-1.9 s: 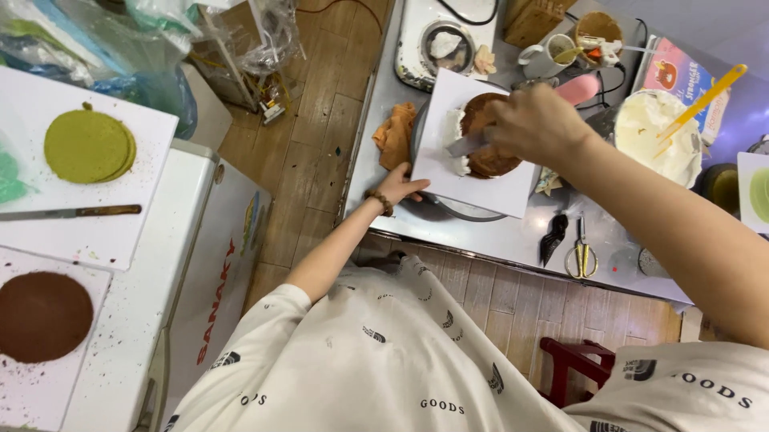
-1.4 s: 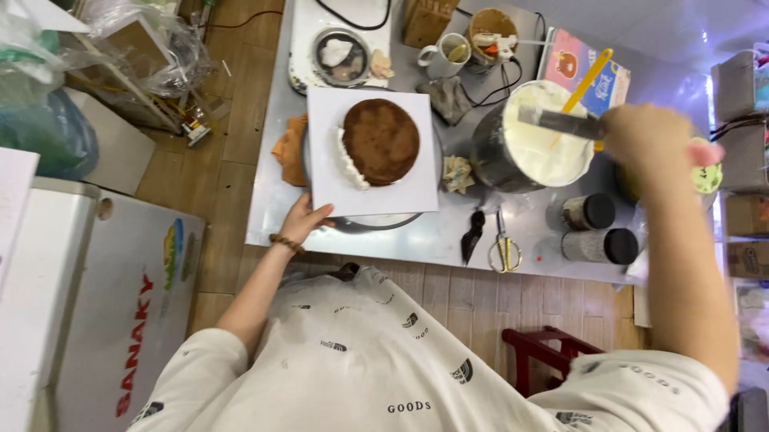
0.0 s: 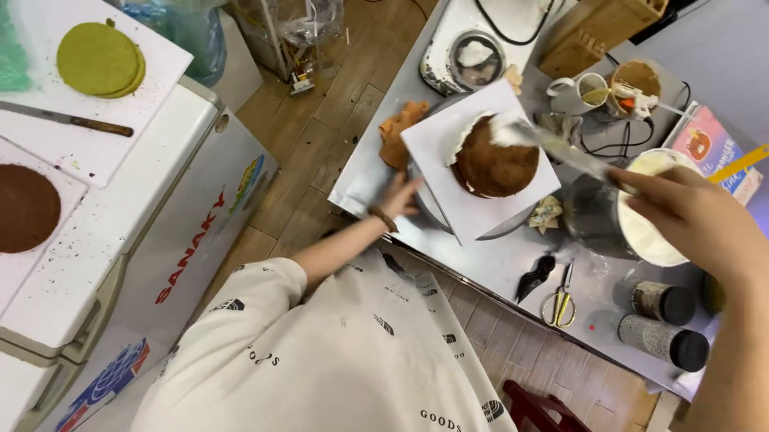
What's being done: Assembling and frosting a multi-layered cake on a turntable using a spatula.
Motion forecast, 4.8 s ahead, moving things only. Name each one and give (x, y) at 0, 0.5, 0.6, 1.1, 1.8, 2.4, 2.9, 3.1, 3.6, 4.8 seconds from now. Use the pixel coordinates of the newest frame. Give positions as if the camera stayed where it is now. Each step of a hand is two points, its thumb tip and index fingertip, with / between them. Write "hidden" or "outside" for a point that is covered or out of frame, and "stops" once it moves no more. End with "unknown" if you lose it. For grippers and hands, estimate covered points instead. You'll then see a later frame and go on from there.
pink-handled icing spatula: (595, 167) (499, 131) (500, 116) (506, 88) (504, 141) (522, 154) (711, 208) (696, 215) (738, 241) (491, 150)
chocolate layer cake on white square board: (493, 157) (481, 161) (481, 162) (482, 157) (483, 163) (487, 168) (482, 162) (486, 164) (484, 164) (470, 165)
round gray metal turntable: (475, 172) (464, 173) (463, 172) (460, 165) (464, 170) (465, 171) (460, 159) (464, 161) (460, 164) (455, 172)
left hand: (421, 179)/(407, 174) (429, 210)/(426, 202) (429, 210)/(426, 202) (429, 211)/(426, 204) (421, 198)/(419, 187) (413, 179)/(407, 172) (402, 182)/(402, 193) (409, 185)/(409, 197) (427, 220)/(430, 225) (462, 230)/(464, 229)
right hand: (633, 200)/(620, 169) (496, 145)/(501, 141) (496, 141)/(498, 135) (490, 101)/(502, 103) (496, 148)/(504, 151) (516, 160)/(514, 155) (726, 222)/(727, 221) (705, 215)/(704, 232) (746, 251)/(732, 233) (496, 166)/(483, 161)

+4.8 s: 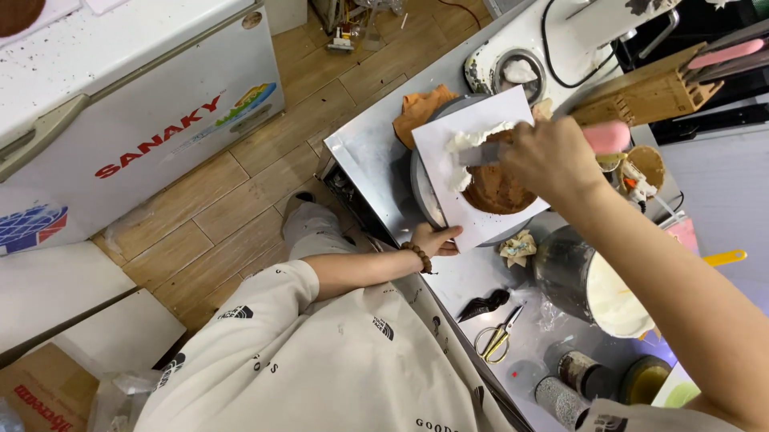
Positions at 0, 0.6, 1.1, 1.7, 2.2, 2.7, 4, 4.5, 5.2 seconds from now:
pink-handled icing spatula: (538, 148) (540, 139) (544, 145) (532, 151) (538, 141) (562, 109) (607, 183) (609, 335) (709, 397)
left hand: (459, 227)/(458, 230) (459, 230)/(459, 232) (460, 230)/(458, 232) (453, 224)/(451, 226) (439, 198)/(431, 187) (440, 203)/(431, 190) (429, 153)/(418, 153) (431, 154)/(418, 181) (427, 160)/(421, 188)
right hand: (535, 165)/(525, 156) (523, 150)/(527, 149) (521, 158)/(526, 147) (523, 166)/(533, 164) (526, 165)/(512, 153) (542, 123)/(560, 122) (595, 195)/(584, 173) (579, 356)/(600, 344) (710, 397)/(702, 398)

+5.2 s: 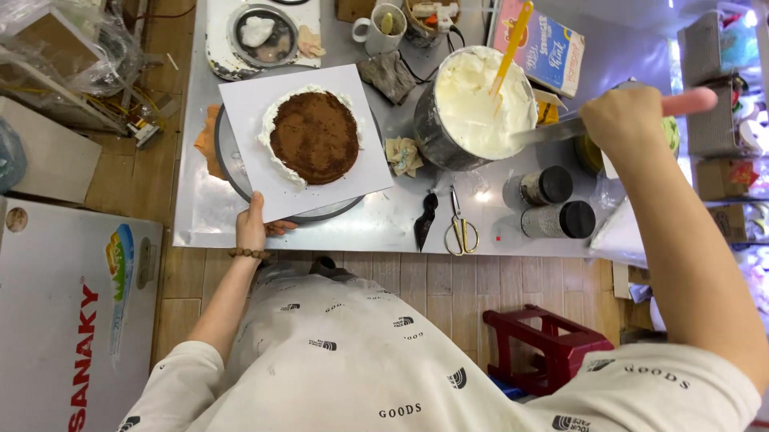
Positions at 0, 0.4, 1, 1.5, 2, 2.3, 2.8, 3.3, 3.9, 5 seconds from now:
pink-handled icing spatula: (601, 121) (580, 94) (549, 141) (528, 126) (536, 110) (534, 126) (512, 102) (406, 99) (273, 110) (214, 87)
chocolate layer cake on white square board: (312, 139) (312, 134) (317, 130) (317, 131) (308, 124) (301, 123) (298, 119) (298, 123) stops
round gray metal turntable: (298, 149) (293, 146) (300, 139) (297, 139) (300, 130) (307, 135) (302, 133) (303, 145) (300, 150) (293, 152)
left hand: (253, 191)/(282, 208) (261, 195)/(286, 210) (288, 205)/(279, 208) (264, 195)/(276, 201) (254, 194)/(278, 206) (256, 193)/(277, 207) (279, 201)/(284, 202) (279, 198)/(266, 194) (304, 203)/(301, 196) (313, 207)/(311, 201)
right hand: (600, 122)/(599, 127) (572, 92)/(567, 91) (551, 139)/(550, 146) (522, 125)/(521, 120) (540, 113)/(536, 108) (540, 124)/(537, 119) (522, 103)/(513, 111) (451, 123)/(430, 96) (281, 122)/(274, 117) (212, 108)/(218, 107)

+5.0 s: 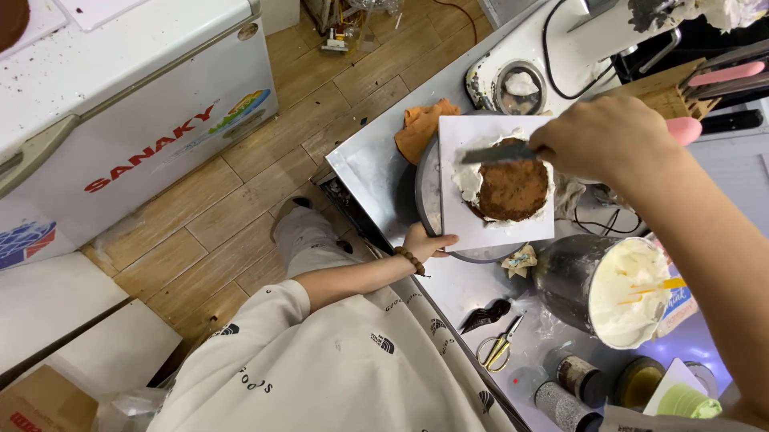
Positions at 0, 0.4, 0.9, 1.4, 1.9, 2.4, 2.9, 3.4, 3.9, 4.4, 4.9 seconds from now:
pink-handled icing spatula: (565, 144) (546, 145) (558, 137) (571, 111) (553, 155) (554, 178) (550, 191) (555, 152) (554, 153) (546, 187) (538, 171)
round gray metal turntable: (484, 190) (484, 188) (485, 183) (483, 182) (487, 187) (485, 184) (481, 178) (483, 176) stops
left hand: (455, 238)/(451, 228) (455, 237)/(451, 226) (457, 238)/(451, 227) (455, 237)/(450, 226) (448, 227)/(441, 217) (435, 195)/(430, 185) (432, 172)/(424, 165) (433, 192)/(413, 176) (441, 230)/(439, 214) (427, 180)/(428, 164) (433, 218)/(426, 195)
right hand: (546, 155)/(541, 152) (539, 159)/(541, 156) (542, 153)/(542, 153) (545, 119)/(561, 122) (543, 167)/(551, 162) (543, 185)/(533, 178) (548, 192)/(524, 184) (542, 163)/(547, 163) (540, 177)/(543, 169) (537, 199)/(544, 196) (523, 182)/(538, 187)

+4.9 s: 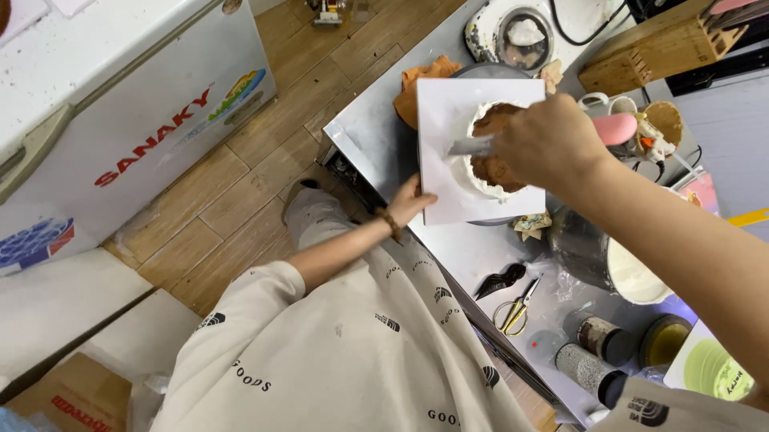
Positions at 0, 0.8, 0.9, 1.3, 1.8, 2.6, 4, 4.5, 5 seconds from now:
pink-handled icing spatula: (538, 139) (544, 107) (544, 116) (552, 129) (557, 131) (554, 134) (542, 138) (550, 148) (580, 181)
chocolate layer cake on white square board: (499, 150) (500, 134) (502, 134) (507, 140) (509, 141) (513, 145) (497, 140) (501, 127) (518, 129)
left hand: (435, 196)/(427, 173) (440, 181)/(423, 166) (450, 194)/(434, 173) (444, 185)/(436, 166) (431, 138)/(417, 122) (443, 178)/(427, 156) (425, 160)/(420, 132) (403, 120)/(425, 142) (438, 142)/(426, 115)
right hand: (523, 152)/(539, 157) (531, 122)/(541, 125) (531, 125)/(545, 128) (542, 141)/(559, 137) (550, 149)/(558, 142) (537, 144)/(551, 143) (530, 146)/(540, 149) (540, 158)/(549, 167) (569, 188)/(577, 195)

